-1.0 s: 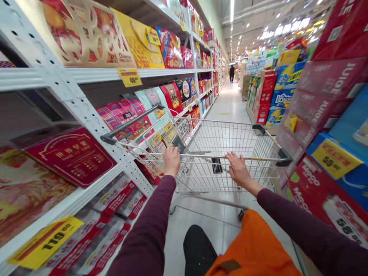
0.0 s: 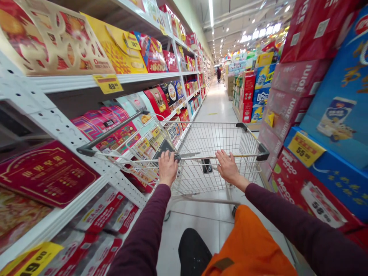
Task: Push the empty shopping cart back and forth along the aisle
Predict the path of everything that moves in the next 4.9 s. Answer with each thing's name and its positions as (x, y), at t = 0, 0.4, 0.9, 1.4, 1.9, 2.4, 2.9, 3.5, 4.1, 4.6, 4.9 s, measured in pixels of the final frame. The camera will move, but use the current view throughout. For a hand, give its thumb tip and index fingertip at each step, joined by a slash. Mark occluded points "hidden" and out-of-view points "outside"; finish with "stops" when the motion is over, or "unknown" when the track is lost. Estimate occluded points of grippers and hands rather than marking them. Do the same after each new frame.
wire shopping cart: (193, 157) (193, 156) (191, 156) (188, 157) (190, 158) (192, 159) (192, 164) (192, 164) (193, 165) (194, 163) (193, 161)
dark gray cleaning cloth: (174, 156) (206, 158) (203, 157) (200, 157) (250, 153) (238, 154) (180, 171) (171, 180) (179, 174) (191, 178) (191, 172)
left hand: (178, 161)/(176, 153) (202, 161)/(205, 153) (212, 160)/(214, 149) (198, 169)/(195, 153) (195, 169)/(194, 153) (186, 172)/(184, 156) (174, 194)/(170, 177) (163, 208)/(156, 191) (175, 199)/(169, 182) (184, 197)/(178, 179) (188, 196)/(182, 178)
right hand: (220, 165)/(215, 154) (221, 165)/(217, 153) (219, 162)/(213, 150) (202, 160)/(196, 155) (250, 157)/(245, 150) (240, 158)/(232, 154) (185, 175)/(177, 178) (172, 187)/(169, 189) (182, 182)/(176, 185) (192, 185)/(189, 188) (194, 180)/(189, 183)

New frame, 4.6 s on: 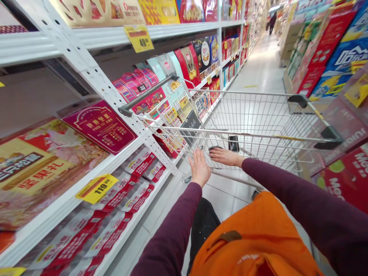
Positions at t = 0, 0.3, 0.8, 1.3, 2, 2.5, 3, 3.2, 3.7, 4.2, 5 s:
wire shopping cart: (221, 136) (221, 135) (222, 134) (224, 132) (228, 131) (225, 130) (227, 130) (228, 130) (232, 132) (231, 134) (223, 137)
dark gray cleaning cloth: (215, 151) (216, 145) (222, 140) (227, 155) (246, 141) (246, 144) (265, 146) (276, 148) (299, 143) (300, 143) (263, 145)
left hand: (206, 167)/(202, 150) (210, 167)/(206, 150) (215, 167)/(212, 150) (224, 160)/(222, 147) (238, 161)/(239, 151) (238, 166)/(235, 153) (252, 165)/(254, 148) (258, 167)/(262, 149) (263, 165)/(268, 147) (260, 165)/(262, 146) (237, 164)/(235, 147)
right hand: (215, 158)/(211, 160) (218, 154)/(212, 156) (226, 151)/(219, 152) (235, 156)/(223, 152) (253, 149)/(243, 147) (252, 155)/(244, 154) (270, 156)/(259, 153) (280, 158)/(268, 154) (302, 153)/(289, 148) (308, 154)/(294, 150) (271, 153)/(258, 152)

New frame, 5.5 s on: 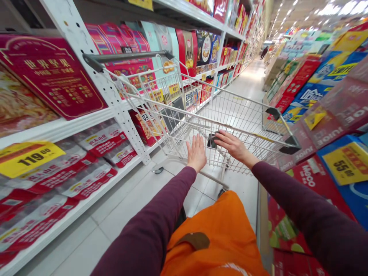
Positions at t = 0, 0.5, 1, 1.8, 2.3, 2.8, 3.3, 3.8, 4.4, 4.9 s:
wire shopping cart: (204, 126) (202, 125) (199, 126) (198, 127) (197, 128) (196, 123) (200, 123) (200, 119) (202, 122) (204, 120)
dark gray cleaning cloth: (218, 137) (198, 132) (186, 133) (164, 122) (153, 117) (160, 133) hidden hidden (154, 120) (137, 105)
left hand: (201, 155)/(202, 138) (190, 153)/(190, 137) (178, 154)/(178, 137) (167, 154)/(165, 138) (162, 154)/(159, 137) (147, 140)/(142, 125) (185, 119)/(186, 117) (166, 112)/(169, 100) (135, 145)/(127, 130) (145, 143)/(137, 126)
right hand: (223, 146)/(214, 145) (203, 141)/(195, 140) (191, 139)/(183, 139) (170, 131)/(159, 129) (159, 124)/(148, 123) (161, 141)/(157, 142) (171, 137)/(164, 138) (164, 123)/(153, 120) (162, 127)/(154, 130) (141, 118)/(132, 118)

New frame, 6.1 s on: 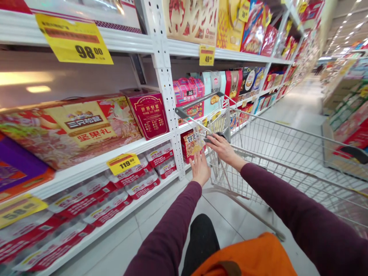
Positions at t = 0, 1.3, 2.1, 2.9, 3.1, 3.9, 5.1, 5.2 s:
wire shopping cart: (262, 157) (268, 156) (267, 154) (267, 156) (270, 156) (287, 157) (299, 153) (303, 152)
dark gray cleaning cloth: (210, 139) (264, 152) (281, 157) (291, 163) (307, 164) (230, 137) (281, 150) (288, 148)
left hand: (206, 168)/(203, 152) (241, 155)/(243, 141) (253, 161)/(255, 145) (253, 163)/(253, 147) (248, 162)/(249, 145) (200, 133)/(199, 115) (241, 149)/(252, 128) (252, 154)/(267, 132)
right hand: (213, 148)/(204, 146) (262, 156)/(259, 148) (280, 164)/(276, 153) (296, 167)/(290, 158) (309, 167)/(305, 158) (229, 142)/(227, 131) (279, 153)/(279, 145) (283, 152)/(285, 144)

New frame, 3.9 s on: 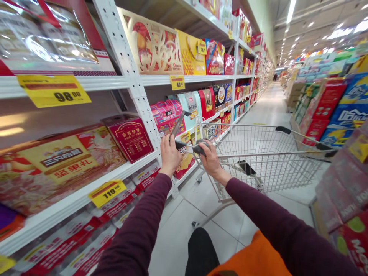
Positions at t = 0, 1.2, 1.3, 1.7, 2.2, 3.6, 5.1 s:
wire shopping cart: (244, 157) (249, 153) (249, 152) (251, 150) (257, 149) (269, 148) (263, 148)
dark gray cleaning cloth: (200, 149) (240, 152) (241, 150) (267, 152) (275, 141) (262, 129) (260, 133)
left hand: (176, 150)/(173, 135) (208, 157)/(211, 140) (215, 161)/(221, 142) (215, 144)/(221, 129) (248, 148)/(254, 133) (258, 135)/(263, 122) (258, 136)/(259, 129)
right hand: (201, 153)/(196, 144) (240, 155)/(238, 148) (239, 155)/(238, 148) (265, 159)/(261, 151) (277, 147)/(266, 142) (259, 137)/(259, 116) (285, 151)/(286, 130)

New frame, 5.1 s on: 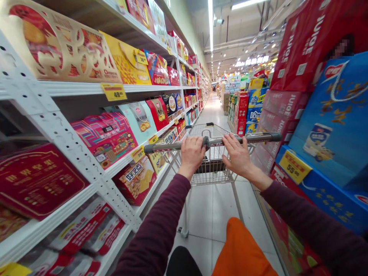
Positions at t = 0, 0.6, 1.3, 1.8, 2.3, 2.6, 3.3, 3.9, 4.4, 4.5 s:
wire shopping cart: (210, 155) (213, 153) (218, 153) (218, 153) (218, 157) (214, 155) (210, 156) stops
dark gray cleaning cloth: (205, 143) (228, 139) (255, 137) (255, 139) (195, 142) (225, 140) (245, 139) (228, 142) (226, 144) (243, 140)
left hand: (204, 146)/(204, 139) (226, 143)/(225, 135) (255, 140)/(253, 134) (251, 141)/(250, 133) (194, 144)/(194, 135) (223, 142)/(224, 136) (189, 149)/(183, 137) (187, 152)/(184, 140) (192, 156)/(188, 140) (192, 157)/(187, 140)
right hand: (225, 154)/(222, 137) (238, 151)/(237, 135) (260, 148)/(257, 129) (263, 146)/(260, 128) (252, 148)/(246, 133) (230, 147)/(222, 134) (249, 137)/(244, 132) (233, 140)/(227, 136) (231, 141)/(225, 137) (246, 136)/(241, 134)

